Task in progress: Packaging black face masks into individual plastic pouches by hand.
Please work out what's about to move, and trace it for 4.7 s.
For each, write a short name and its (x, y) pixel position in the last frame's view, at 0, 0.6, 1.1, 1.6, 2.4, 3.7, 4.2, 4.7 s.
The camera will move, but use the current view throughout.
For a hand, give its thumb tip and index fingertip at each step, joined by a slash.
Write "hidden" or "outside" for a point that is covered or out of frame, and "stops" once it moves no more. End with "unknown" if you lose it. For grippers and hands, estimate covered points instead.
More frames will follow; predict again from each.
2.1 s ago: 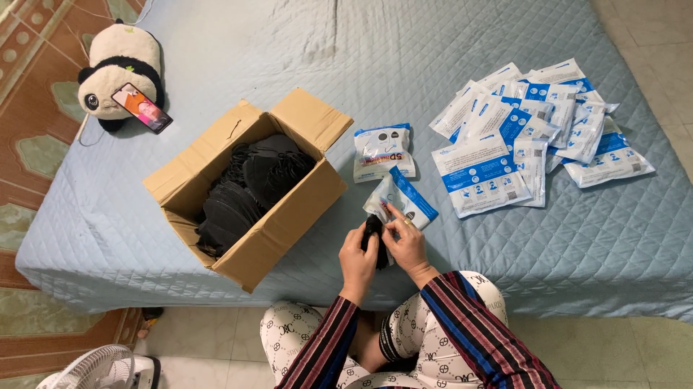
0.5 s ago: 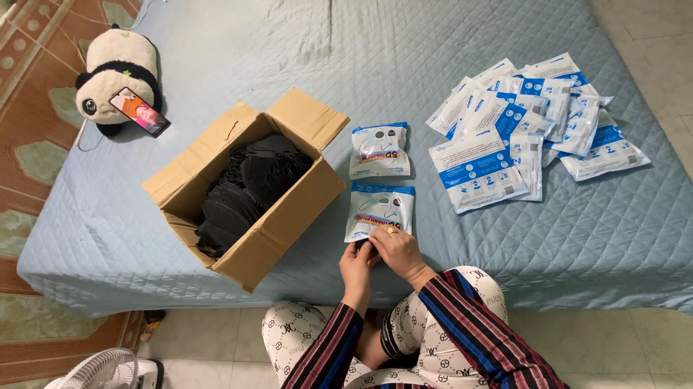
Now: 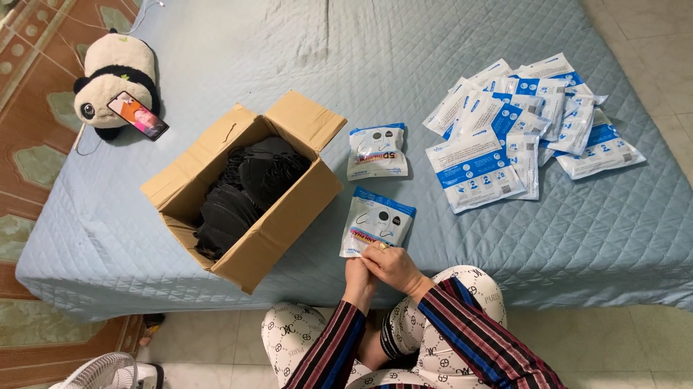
white and blue plastic mask pouch: (378, 225) (382, 223) (395, 221) (375, 228) (372, 219) (372, 153) (355, 155) (352, 152)
left hand: (368, 251)/(366, 241) (374, 248)/(370, 241) (373, 246)/(367, 242) (354, 231)/(350, 235) (361, 236)/(352, 232) (358, 237)/(360, 228) (362, 238)/(364, 228) (364, 241)/(364, 230)
right hand: (360, 258)/(365, 260) (401, 215)/(399, 216) (390, 231)/(395, 232) (392, 224)/(394, 226) (388, 231)/(387, 234) (390, 169)/(395, 171) (375, 174)/(383, 174) (408, 192)/(406, 191)

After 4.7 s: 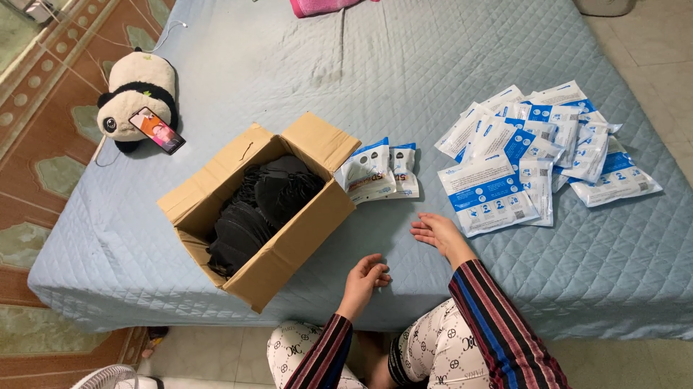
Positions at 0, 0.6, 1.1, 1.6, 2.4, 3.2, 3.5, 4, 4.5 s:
thick stack of black masks: (285, 194) (285, 194) (285, 194) (284, 198) (266, 186) (312, 232) (335, 247) (409, 247) (411, 253)
left hand: (379, 266)/(379, 255) (263, 211)/(263, 193) (264, 201)/(246, 194) (282, 201)/(258, 193) (249, 177)/(239, 174) (304, 219)/(296, 203) (335, 238)/(332, 220) (425, 268)/(428, 259) (415, 281)/(424, 268)
right hand: (424, 216)/(421, 214) (428, 226)/(423, 223) (430, 226)/(424, 223) (430, 227)/(425, 224) (429, 228)/(423, 225) (429, 226)/(424, 224) (431, 218)/(421, 221) (447, 221)/(407, 233) (426, 260)/(411, 243)

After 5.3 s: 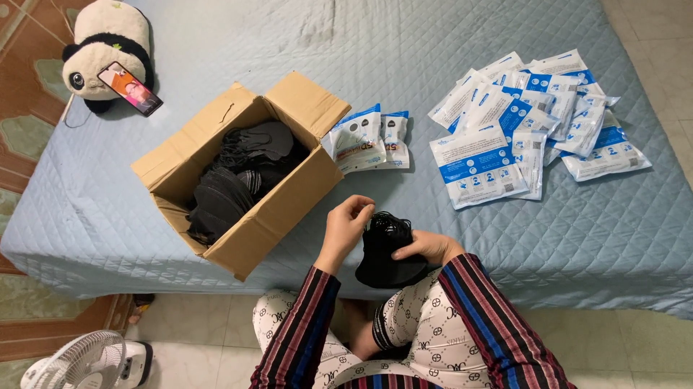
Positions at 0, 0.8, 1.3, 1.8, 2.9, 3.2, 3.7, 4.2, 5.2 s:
thick stack of black masks: (389, 253) (400, 213) (390, 213) (392, 211) (399, 212) (397, 210) (366, 203) (394, 212) (397, 213)
left hand: (371, 208)/(372, 202) (372, 208)/(359, 202) (375, 213)/(365, 203) (379, 218)/(357, 208) (401, 237)/(411, 216) (384, 227)/(383, 207) (353, 209)/(350, 207) (387, 225)/(381, 226) (384, 218)/(371, 196)
right hand: (396, 256)/(383, 239) (408, 211)/(403, 201) (416, 203)/(398, 202) (405, 204)/(386, 210) (415, 208)/(403, 211) (423, 189)/(381, 215) (405, 226)/(387, 250) (409, 215)/(392, 212) (402, 218)/(388, 212)

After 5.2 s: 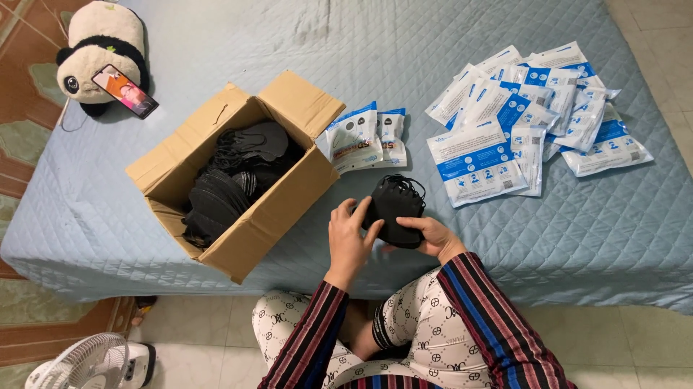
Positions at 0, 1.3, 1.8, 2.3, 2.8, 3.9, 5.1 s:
thick stack of black masks: (394, 213) (423, 192) (395, 209) (396, 210) (423, 191) (398, 209) (423, 185)
single black face mask: hidden hidden hidden hidden (367, 197) (377, 231) (377, 231)
left hand: (381, 219)/(367, 196) (358, 228)/(354, 224) (363, 212)/(359, 200) (368, 219)/(367, 216) (344, 206)/(338, 199) (372, 218)/(365, 204) (338, 203)/(335, 199)
right hand: (399, 218)/(385, 211) (427, 202)/(419, 186) (401, 226)/(390, 213) (401, 222)/(391, 212) (422, 194)/(412, 183) (402, 218)/(391, 209) (424, 181)/(416, 176)

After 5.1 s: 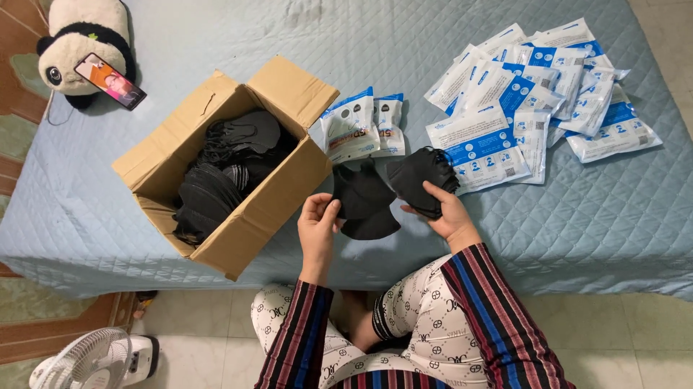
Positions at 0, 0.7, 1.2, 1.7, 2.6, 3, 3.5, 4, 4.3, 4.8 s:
thick stack of black masks: (421, 183) (437, 179) (405, 194) (396, 204) (392, 205) (392, 206) (392, 199) (433, 179) (425, 182) (410, 192)
single black face mask: (362, 192) (367, 209) (372, 224) (372, 234) (372, 234) (372, 234) (372, 234) (372, 234) hidden hidden
single black face mask: hidden hidden hidden hidden hidden hidden hidden (367, 191) (372, 222) (373, 224)
left hand: (335, 202)/(331, 198) (343, 214)/(342, 205) (351, 228)/(350, 221) (347, 225)/(337, 215) (369, 222)/(355, 204) (370, 223)/(356, 205) (355, 217)/(351, 214) (340, 204)/(337, 196) (348, 230)/(345, 222) (351, 230)/(341, 222)
right hand: (421, 179)/(414, 173) (455, 170)/(435, 166) (417, 194)/(405, 191) (404, 208)/(394, 205) (402, 213)/(393, 203) (402, 217)/(393, 206) (404, 206)/(396, 196) (437, 181)/(434, 172) (430, 186)/(426, 177) (414, 194)/(408, 184)

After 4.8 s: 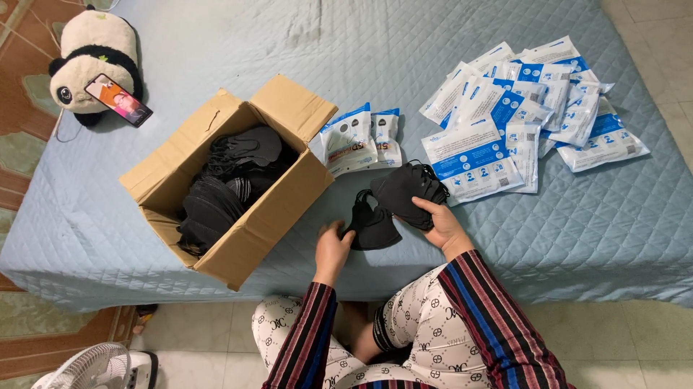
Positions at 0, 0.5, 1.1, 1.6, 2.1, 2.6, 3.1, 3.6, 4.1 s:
thick stack of black masks: (409, 194) (398, 194) (400, 184) (411, 164) (395, 193) (398, 160) (402, 206) (394, 209) (426, 190)
left hand: (351, 234)/(341, 225) (358, 237)/(345, 230) (361, 238)/(348, 229) (362, 240)/(348, 230) (363, 239)/(349, 230) (364, 239)/(350, 230) (357, 231)/(344, 222) (359, 218)/(354, 209) (340, 208)/(340, 202)
right hand: (413, 196)/(407, 187) (404, 199)/(405, 187) (401, 185)/(397, 176) (412, 162)/(406, 155) (402, 193)/(395, 190) (400, 159)/(391, 153) (411, 215)/(405, 203) (401, 220)/(395, 208) (431, 186)/(424, 180)

